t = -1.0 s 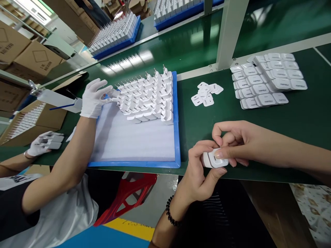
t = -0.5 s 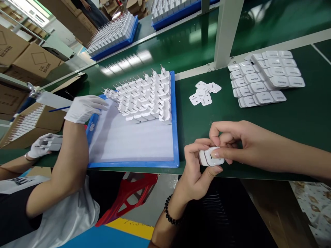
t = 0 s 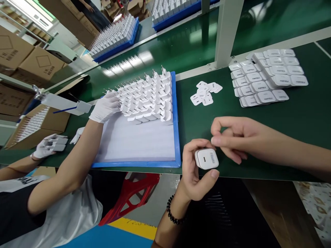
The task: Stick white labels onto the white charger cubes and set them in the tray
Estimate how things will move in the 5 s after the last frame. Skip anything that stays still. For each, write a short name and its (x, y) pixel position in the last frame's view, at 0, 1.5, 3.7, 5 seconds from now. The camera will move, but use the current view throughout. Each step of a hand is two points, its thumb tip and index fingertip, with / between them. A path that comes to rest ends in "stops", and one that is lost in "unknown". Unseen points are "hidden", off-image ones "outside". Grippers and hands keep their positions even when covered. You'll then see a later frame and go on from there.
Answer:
white charger cube: (206, 159) (196, 164) (149, 118) (153, 119)
white printed label: (208, 159) (199, 165) hidden hidden
left hand: (221, 176)/(208, 145) (207, 165)/(194, 151) (152, 123)/(153, 110) (214, 146)/(206, 133)
right hand: (205, 145)/(221, 145) (208, 125)/(220, 131) unknown

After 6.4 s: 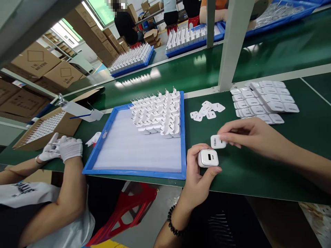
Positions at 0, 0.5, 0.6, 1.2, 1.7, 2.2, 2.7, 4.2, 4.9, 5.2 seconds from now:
white charger cube: (208, 158) (208, 160) (208, 160) (210, 161) (210, 161) (210, 161) (212, 161) (212, 163) stops
white printed label: (218, 141) (215, 157) (214, 158) (217, 159) (216, 159) (217, 159) (218, 159) (216, 163) stops
left hand: (218, 166)/(208, 148) (221, 171)/(209, 150) (222, 172)/(210, 151) (226, 173)/(213, 152) (225, 173)/(213, 153) (225, 171)/(213, 153) (226, 172)/(214, 153) (227, 177)/(217, 156) stops
right hand: (215, 138)/(218, 143) (214, 155)/(212, 154) (213, 156)/(213, 156) (215, 160)/(214, 156) (214, 154)/(212, 156) (212, 159)/(216, 158) (212, 158)/(224, 157) (220, 159)/(228, 166) (220, 157)/(227, 165) (222, 157)/(228, 165)

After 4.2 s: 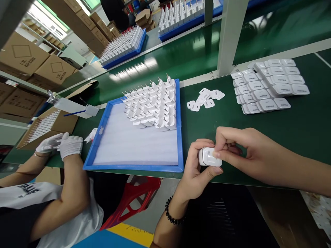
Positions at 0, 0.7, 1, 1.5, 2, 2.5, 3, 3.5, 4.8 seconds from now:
white charger cube: (208, 156) (209, 157) (209, 157) (210, 156) (210, 158) (208, 162) (203, 166) (204, 169) (206, 161)
white printed label: (212, 156) (213, 157) (212, 157) (212, 156) (212, 158) (208, 162) (203, 165) (205, 168) (202, 157)
left hand: (224, 171)/(213, 148) (224, 172)/(215, 149) (224, 171)/(214, 148) (223, 170)/(215, 151) (227, 169)/(217, 151) (225, 170)/(216, 157) (221, 174)/(214, 164) (213, 168)/(218, 163) (203, 154)/(201, 151)
right hand: (216, 152)/(225, 159) (216, 150)/(224, 158) (219, 150)/(225, 159) (217, 149)/(221, 157) (209, 154)/(216, 160) (204, 156)/(216, 154) (202, 143)/(215, 151) (203, 131)/(214, 146) (226, 96)/(232, 107)

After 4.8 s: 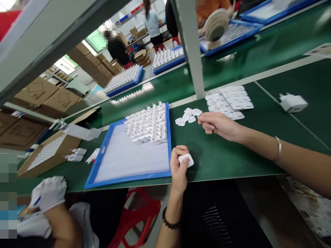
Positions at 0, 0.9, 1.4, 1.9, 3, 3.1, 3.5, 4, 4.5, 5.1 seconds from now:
white charger cube: (186, 161) (141, 157) (146, 144) (150, 143) stops
white charger cube: (293, 103) hidden hidden (223, 107) (193, 157) (189, 157) (193, 157) (193, 158) (193, 158) (196, 160)
white printed label: hidden hidden hidden hidden (191, 118) (191, 123) (189, 153) (190, 155) (189, 155) (194, 157)
left hand: (187, 158)/(187, 157) (149, 160)/(138, 154) (152, 147)/(144, 145) (149, 150)/(142, 145) (200, 162)/(192, 149) (196, 161)/(189, 147) (193, 161)/(192, 148) (194, 163)/(192, 149) (194, 163)/(193, 150) (200, 166)/(196, 149)

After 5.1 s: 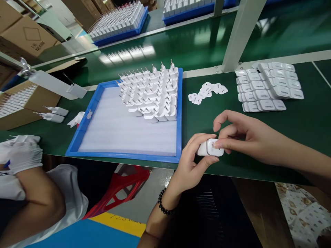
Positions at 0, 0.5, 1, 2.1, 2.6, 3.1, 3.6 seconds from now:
white charger cube: (209, 148) (211, 150) (212, 150) (203, 157) (202, 165) (203, 164) (203, 155)
white printed label: (215, 147) (218, 149) (217, 149) (204, 157) (203, 165) (205, 164) (204, 154)
left hand: (220, 159)/(217, 137) (223, 162)/(220, 140) (222, 161)/(221, 141) (217, 170)/(211, 153) (217, 170)/(212, 162) (205, 159)/(219, 162) (208, 162)/(214, 150)
right hand: (211, 146)/(216, 136) (211, 147)/(222, 138) (210, 149)/(222, 138) (208, 127)/(210, 132) (211, 124)/(215, 132) (210, 126)/(215, 134) (207, 127)/(215, 136)

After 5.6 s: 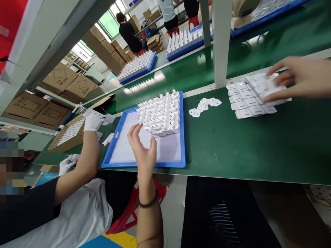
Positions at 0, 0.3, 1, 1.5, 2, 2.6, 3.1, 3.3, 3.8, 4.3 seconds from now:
white charger cube: (274, 90) (222, 159) (202, 153) (201, 150) (201, 151) (203, 152) (204, 152) (204, 152) (206, 154) (207, 153)
white printed label: hidden hidden (197, 114) (202, 133) (201, 147) (204, 149) (205, 150) (206, 150) (207, 152) (208, 152)
left hand: (155, 138)/(146, 124) (215, 161)/(229, 147) (210, 159)/(203, 145) (206, 158)/(201, 138) (208, 158)/(204, 139) (209, 160)/(207, 141) (211, 159)/(206, 140) (211, 160)/(207, 140) (213, 161)/(210, 142) (213, 161)/(210, 142)
right hand: (260, 89)/(268, 81) (214, 162)/(202, 142) (197, 118)/(200, 116) (199, 134)/(203, 138) (199, 146)/(199, 145) (201, 149)/(204, 150) (204, 151)/(204, 145) (205, 152)/(207, 142) (206, 154)/(209, 142) (208, 154)/(211, 143)

